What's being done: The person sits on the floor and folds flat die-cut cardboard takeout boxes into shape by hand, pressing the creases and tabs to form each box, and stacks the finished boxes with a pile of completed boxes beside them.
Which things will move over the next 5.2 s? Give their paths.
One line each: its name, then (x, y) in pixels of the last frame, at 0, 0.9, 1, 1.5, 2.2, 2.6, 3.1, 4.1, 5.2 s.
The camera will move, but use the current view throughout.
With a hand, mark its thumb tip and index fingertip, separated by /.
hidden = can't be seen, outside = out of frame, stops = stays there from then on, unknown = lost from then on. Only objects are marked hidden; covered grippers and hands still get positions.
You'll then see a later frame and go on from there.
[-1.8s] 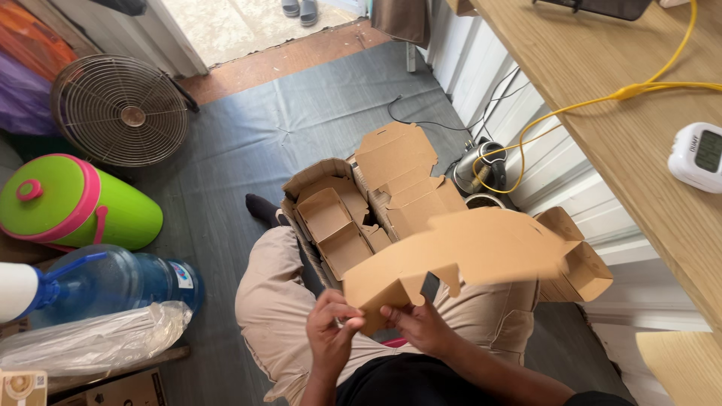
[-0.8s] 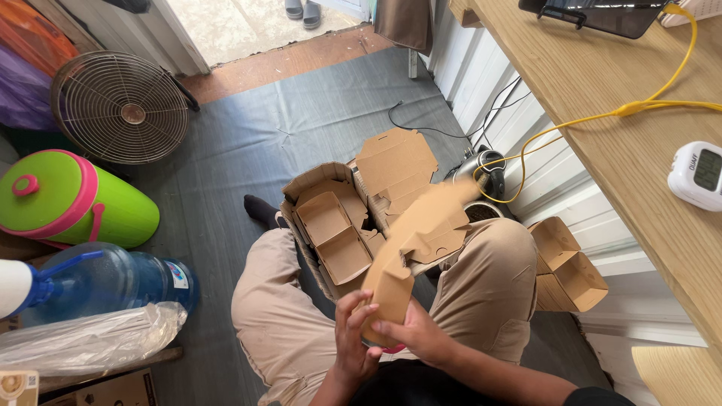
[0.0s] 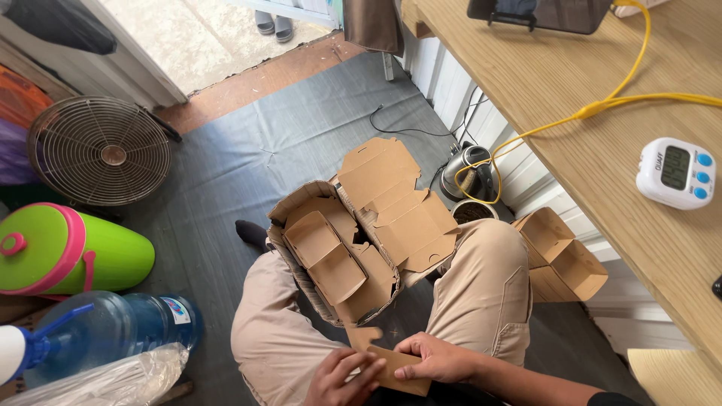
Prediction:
brown cardboard takeout box: (372, 347) (368, 338) (369, 337) (377, 332) (378, 326) (391, 297) (387, 287) (412, 302) (419, 336)
left hand: (373, 383)/(379, 360) (372, 394)/(374, 381) (373, 386)/(373, 373) (378, 370)/(375, 356) (392, 380)/(385, 370) (402, 364)/(367, 314) (339, 349)/(351, 311) (344, 367)/(341, 305) (368, 377)/(366, 356)
right hand: (396, 378)/(392, 374) (389, 373)/(391, 379) (391, 370)/(391, 374) (396, 362)/(384, 351) (397, 370)/(405, 375) (402, 338)/(392, 339) (395, 403)/(368, 357) (395, 351)/(393, 346) (385, 375)/(385, 369)

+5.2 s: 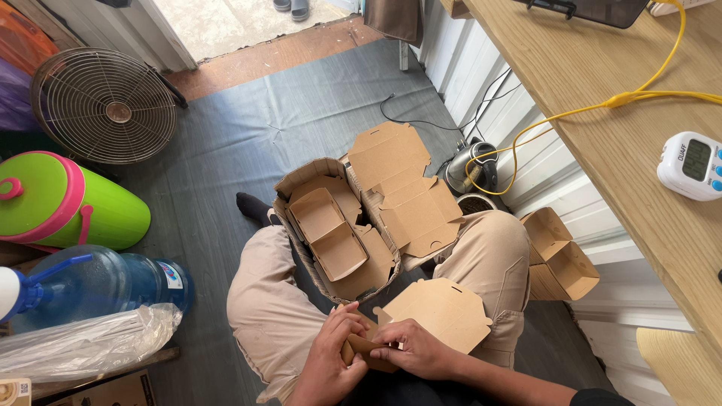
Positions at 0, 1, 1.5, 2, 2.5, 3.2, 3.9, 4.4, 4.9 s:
brown cardboard takeout box: (412, 321) (410, 324) (413, 325) (419, 320) (375, 283) (398, 281) (383, 273) (381, 270) (373, 288)
left hand: (359, 357)/(359, 336) (374, 364)/(357, 339) (375, 363)/(360, 335) (376, 331)/(363, 306) (383, 335)/(375, 326) (366, 341)/(360, 327) (363, 309)/(346, 314) (368, 308)/(353, 314) (373, 331)/(333, 261)
right hand: (375, 357)/(375, 351) (377, 359)/(380, 364) (376, 355)/(380, 356) (380, 349)/(375, 339) (393, 308)/(383, 295) (404, 301)/(402, 295) (390, 310)/(386, 308) (388, 302)/(377, 302) (390, 312)/(378, 306)

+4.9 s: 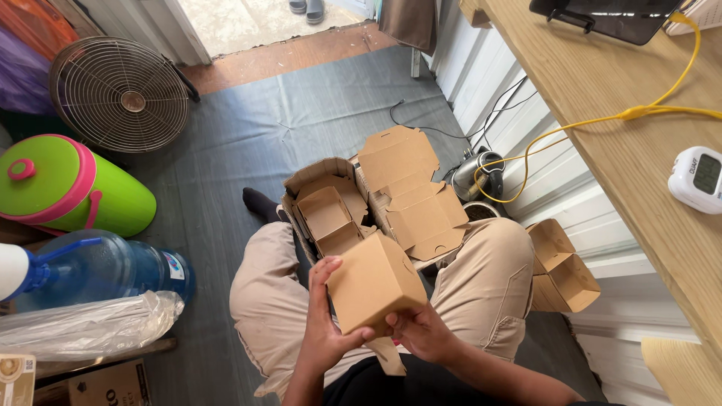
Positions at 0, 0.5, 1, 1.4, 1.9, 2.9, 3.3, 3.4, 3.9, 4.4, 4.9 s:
brown cardboard takeout box: (376, 290) (392, 311) (382, 272) (324, 283) (369, 284) (390, 258) (404, 254) (400, 253) (405, 243) (409, 273) (390, 259)
left hand: (374, 332)/(338, 261) (331, 327)/(325, 256) (362, 290)/(379, 290) (326, 288)/(339, 301) (343, 305)/(349, 305) (342, 317)/(364, 294) (359, 322)/(376, 303) (363, 325)/(379, 307) (359, 320)/(362, 290) (348, 321)/(365, 287) (373, 311)/(365, 307)
right hand: (390, 315)/(379, 309) (371, 345)/(367, 326) (376, 314)/(377, 279) (426, 282)/(411, 261) (386, 310)/(377, 307) (409, 273)/(392, 285) (416, 270)/(395, 283) (417, 271)/(397, 284) (416, 265)/(394, 270) (390, 289)/(380, 279) (385, 297)/(376, 291)

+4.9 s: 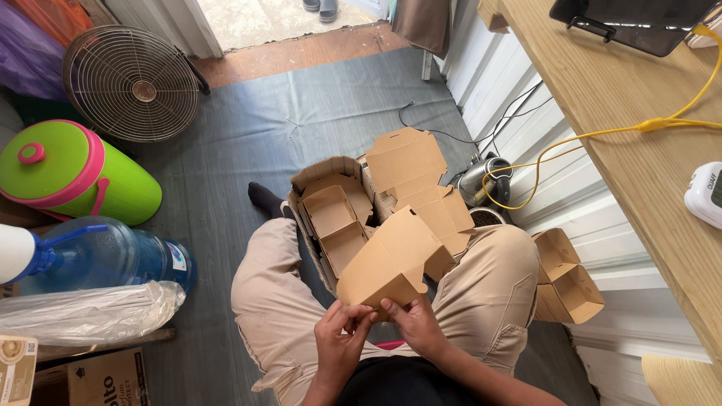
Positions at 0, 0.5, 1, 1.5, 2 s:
brown cardboard takeout box: (393, 262) (406, 265) (411, 265) (395, 276) (392, 290)
left hand: (373, 313)/(366, 308) (371, 311)/(363, 313) (369, 311)/(360, 310) (366, 324)/(334, 274) (342, 342)/(353, 297)
right hand: (386, 300)/(377, 293) (384, 304)/(381, 288) (385, 300)/(380, 286) (384, 312)/(370, 301) (381, 311)/(364, 301)

